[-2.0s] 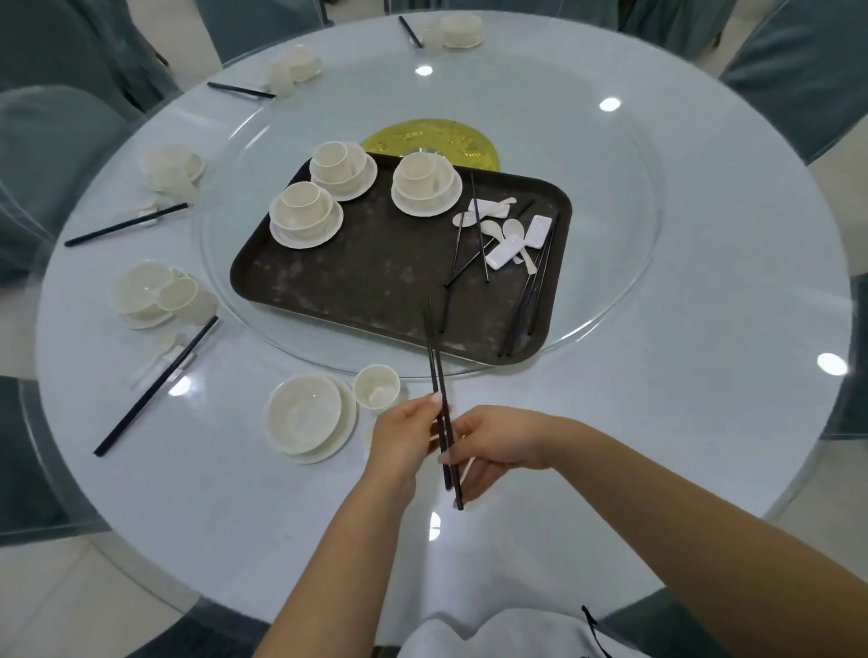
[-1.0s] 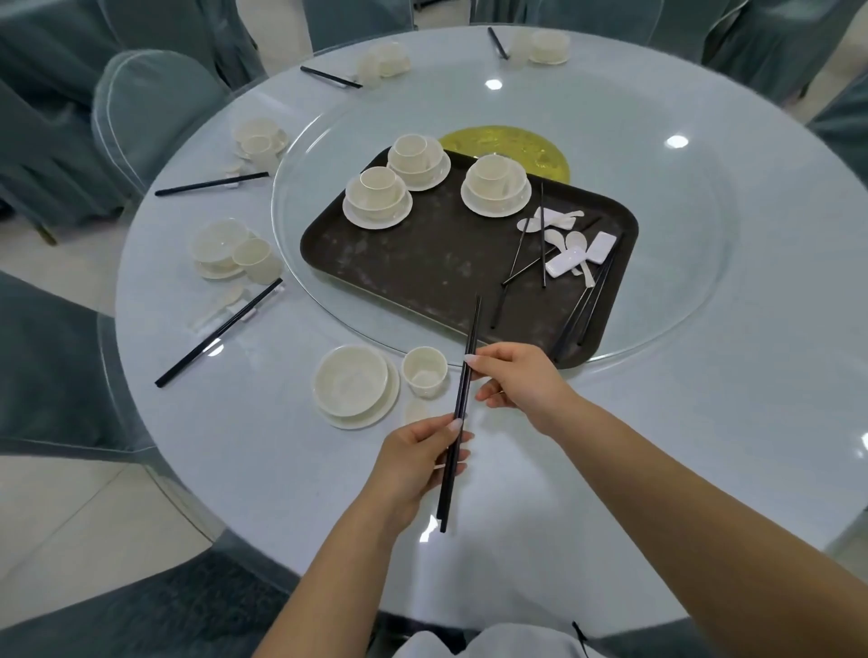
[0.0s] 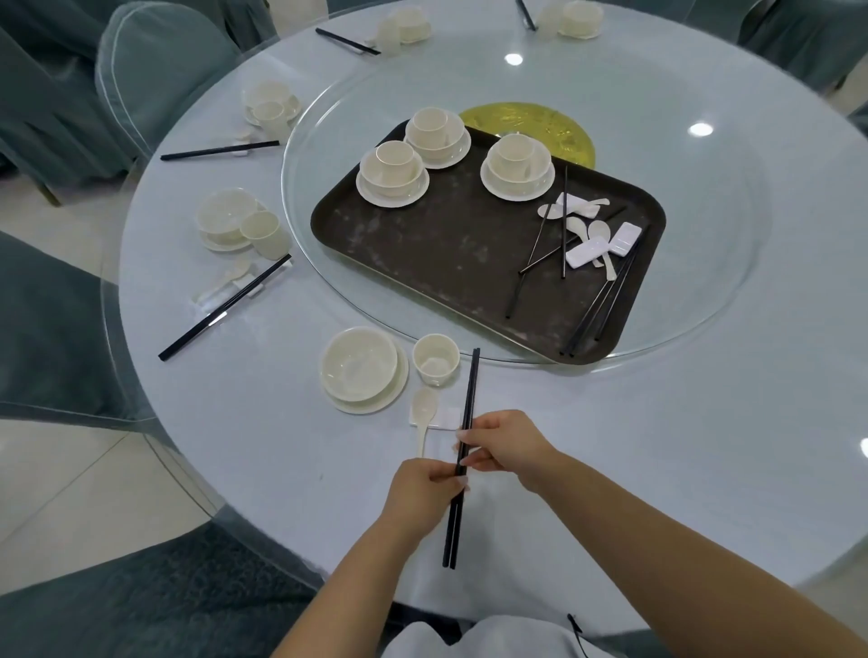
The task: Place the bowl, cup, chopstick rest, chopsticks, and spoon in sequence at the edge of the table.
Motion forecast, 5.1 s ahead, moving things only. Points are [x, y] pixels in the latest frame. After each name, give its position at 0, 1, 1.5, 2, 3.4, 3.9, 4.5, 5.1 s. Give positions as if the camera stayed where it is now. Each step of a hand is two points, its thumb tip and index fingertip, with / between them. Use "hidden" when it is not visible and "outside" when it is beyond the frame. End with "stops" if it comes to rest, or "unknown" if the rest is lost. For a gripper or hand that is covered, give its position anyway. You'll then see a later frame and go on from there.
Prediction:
pair of black chopsticks: [462, 457] [445, 474] [444, 475] stops
left hand: [461, 478]/[470, 481] [440, 489]/[440, 471] [437, 489]/[439, 474] [435, 490]/[434, 472] [435, 493]/[434, 478] [424, 456]/[422, 451] [415, 435]/[417, 434] [357, 435]/[358, 451]
right hand: [458, 434]/[459, 436] [449, 457]/[454, 448] [446, 462]/[453, 462] [447, 471]/[453, 465] [442, 474]/[450, 475] [454, 363]/[461, 357] [455, 358]/[459, 354] [444, 361]/[444, 358]

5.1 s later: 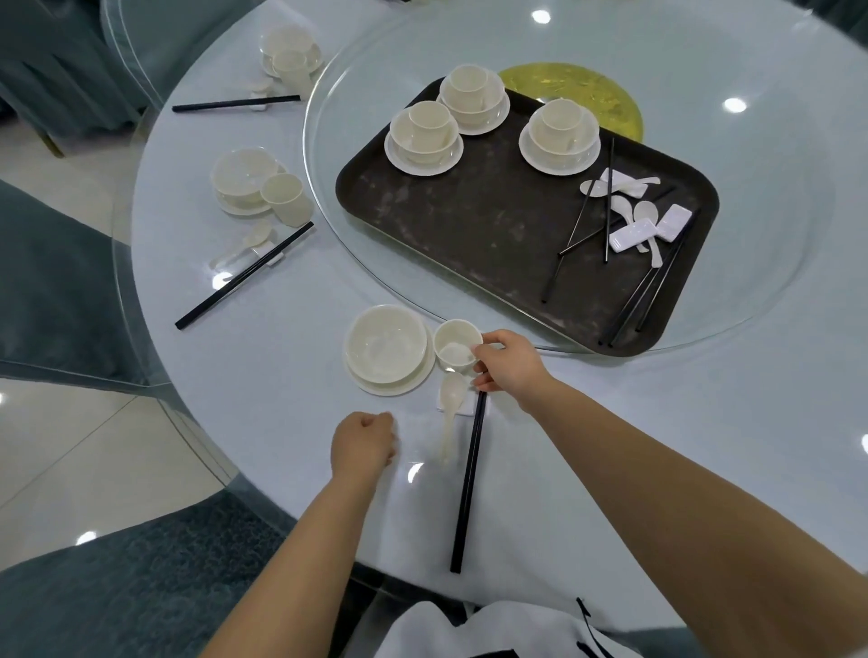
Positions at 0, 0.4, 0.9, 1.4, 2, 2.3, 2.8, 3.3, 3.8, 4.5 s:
dark brown tray: [532, 214] [532, 214] [532, 214] [532, 214] [532, 214] [532, 214] [532, 214] [532, 214] [532, 214] [574, 213]
left hand: [384, 418]/[385, 435] [377, 385]/[373, 390] [363, 394]/[362, 400] [368, 416]/[378, 418] [430, 406]/[429, 412] [427, 416]/[426, 420] [407, 406]/[411, 407] [404, 364]/[410, 353] [476, 301]/[479, 292] [519, 311]/[507, 288]
right hand: [476, 346]/[476, 343] [478, 344]/[468, 341] [473, 343]/[462, 340] [504, 348]/[498, 357] [499, 393]/[494, 386] [494, 401]/[485, 394] [461, 349]/[461, 328] [511, 338]/[513, 310] [551, 369]/[558, 316] [665, 370]/[682, 321]

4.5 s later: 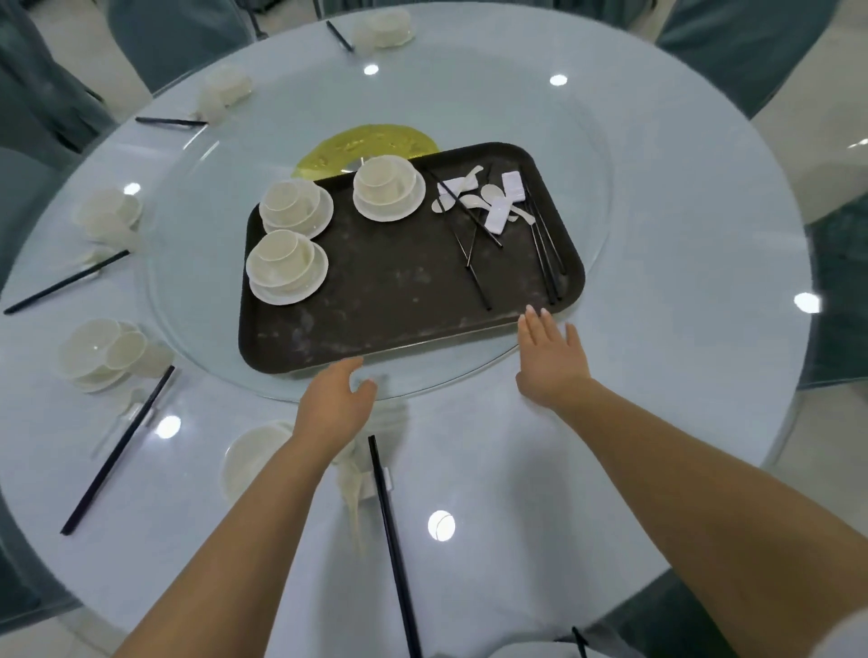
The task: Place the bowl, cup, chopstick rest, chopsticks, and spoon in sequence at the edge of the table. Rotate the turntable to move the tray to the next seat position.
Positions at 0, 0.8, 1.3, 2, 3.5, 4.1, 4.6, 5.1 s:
dark brown tray: [404, 255] [449, 227] [461, 213] [465, 202] stops
left hand: [368, 375]/[357, 355] [409, 372]/[396, 350] [457, 363]/[449, 338] [472, 369]/[474, 384] outside outside outside outside
right hand: [529, 360]/[524, 311] [476, 356]/[460, 313] [516, 336]/[504, 291] [524, 361]/[536, 332] outside outside outside outside

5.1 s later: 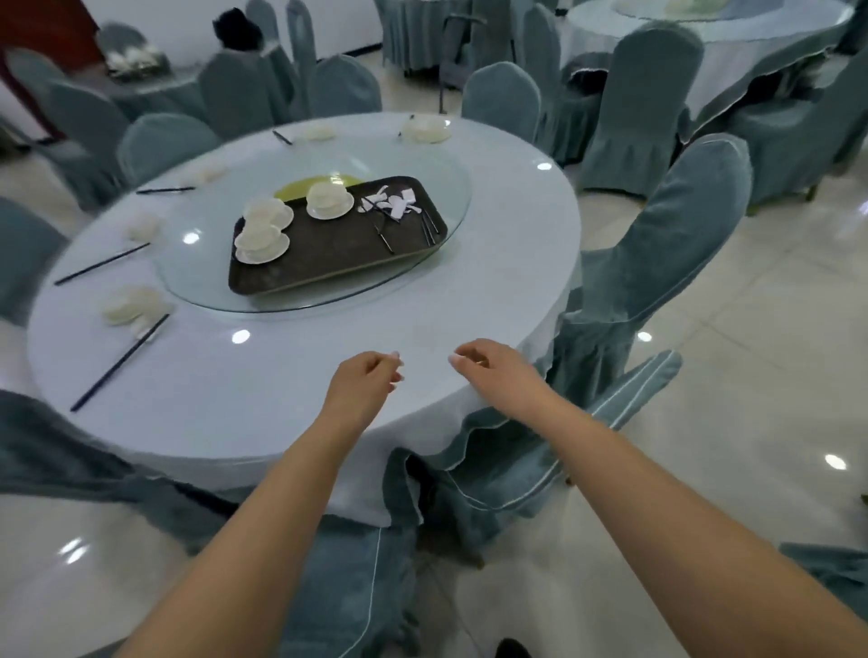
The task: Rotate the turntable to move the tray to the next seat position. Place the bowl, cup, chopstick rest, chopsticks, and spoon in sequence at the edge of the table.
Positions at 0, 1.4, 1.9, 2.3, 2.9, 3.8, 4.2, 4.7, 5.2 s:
white bowl on saucer: [262, 246] [262, 246] [262, 246] [262, 246] [261, 250] [272, 321] [266, 372] [263, 366] [261, 366]
white cup: [256, 235] [256, 235] [256, 235] [256, 235] [257, 236] [270, 303] [264, 354] [261, 347] [253, 339]
left hand: [391, 349]/[401, 362] [271, 269]/[282, 278] [251, 273]/[256, 279] [256, 263]/[261, 270] [258, 263]/[255, 266] [245, 333]/[244, 334] [235, 387]/[233, 385] [226, 382]/[224, 375] [231, 383]/[225, 378]
right hand: [451, 354]/[456, 349] [318, 270]/[324, 274] [301, 265]/[307, 269] [306, 265]/[312, 269] [316, 259]/[319, 258] [301, 304]/[299, 301] [300, 355]/[295, 352] [292, 348]/[291, 346] [258, 351]/[255, 320]

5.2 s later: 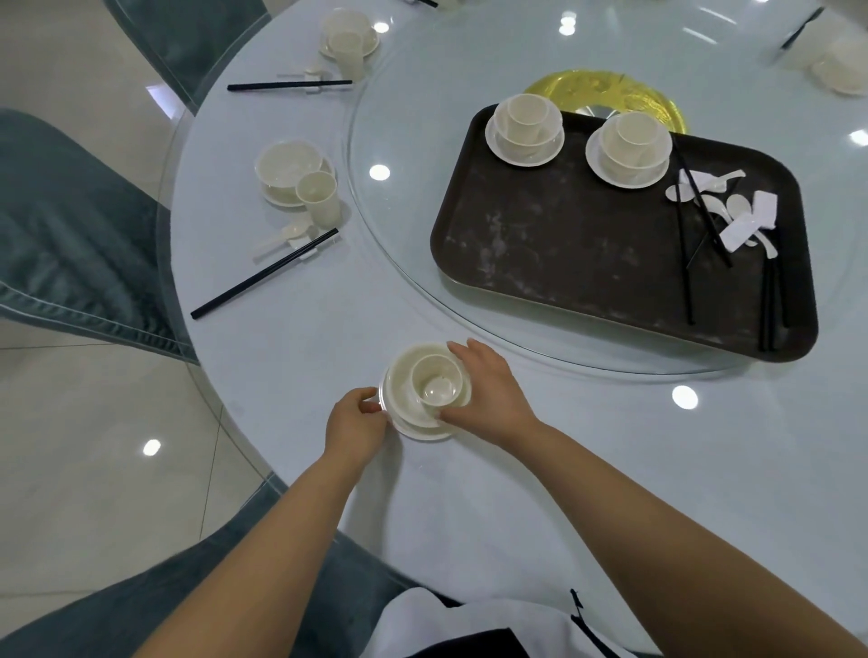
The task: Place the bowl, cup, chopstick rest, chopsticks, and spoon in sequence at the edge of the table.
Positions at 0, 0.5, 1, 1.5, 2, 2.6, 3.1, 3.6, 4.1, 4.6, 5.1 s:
dark brown tray: [625, 231] [625, 231] [625, 231] [625, 231] [625, 231] [625, 231] [569, 216] [562, 222] stops
white cup: [438, 383] [491, 344] [521, 378] [517, 370] stops
white chopstick rest: [738, 231] [738, 231] [738, 231] [738, 231] [738, 231] [738, 231] [738, 231] [643, 259] [641, 282] [553, 403] [505, 464]
left hand: [380, 416]/[374, 391] [393, 422]/[375, 400] [403, 425]/[377, 396] [388, 373]/[392, 327] [506, 312]/[504, 282] [568, 302]/[564, 283] [537, 309]/[534, 297] [527, 304]/[514, 283] [541, 320]/[530, 288] [535, 394]/[520, 382] [512, 444]/[493, 430]
right hand: [438, 411]/[450, 343] [467, 370]/[497, 317] [500, 393]/[527, 347] [583, 350]/[595, 301] [661, 370]/[677, 324] [624, 351]/[625, 316] [677, 287]/[677, 260] [666, 269]/[668, 258] [639, 299]/[650, 276] [543, 424]/[557, 397] [513, 455]/[522, 464]

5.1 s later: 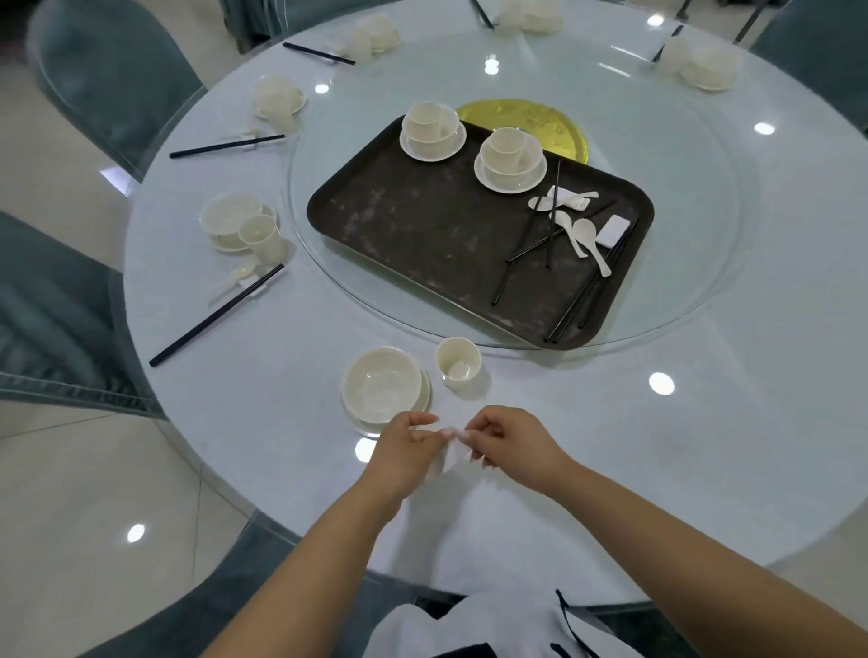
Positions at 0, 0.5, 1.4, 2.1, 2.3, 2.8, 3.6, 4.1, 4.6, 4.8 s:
white chopstick rest: [449, 441] [469, 436] [475, 417] [478, 418] [478, 418] [478, 418] [478, 418] [478, 418] [478, 418] hidden
pair of black chopsticks: [572, 304] [572, 304] [572, 304] [572, 304] [595, 276] [589, 301] [592, 288] [587, 286] [542, 357] [518, 387]
left hand: [452, 421]/[437, 414] [448, 455]/[431, 434] [463, 410]/[453, 403] [475, 387]/[481, 386] [475, 391]/[481, 393] [494, 404]/[500, 413] [470, 426]/[476, 433] [452, 430]/[458, 437] [481, 415]/[495, 421] [492, 409]/[512, 422]
right hand: [456, 431]/[467, 439] [495, 425]/[499, 442] [554, 335]/[552, 343] [549, 318]/[572, 298] [544, 319]/[570, 302] [543, 346]/[544, 353] [551, 325]/[553, 331] [550, 328]/[559, 325] [516, 397]/[519, 390] [501, 431]/[506, 428]

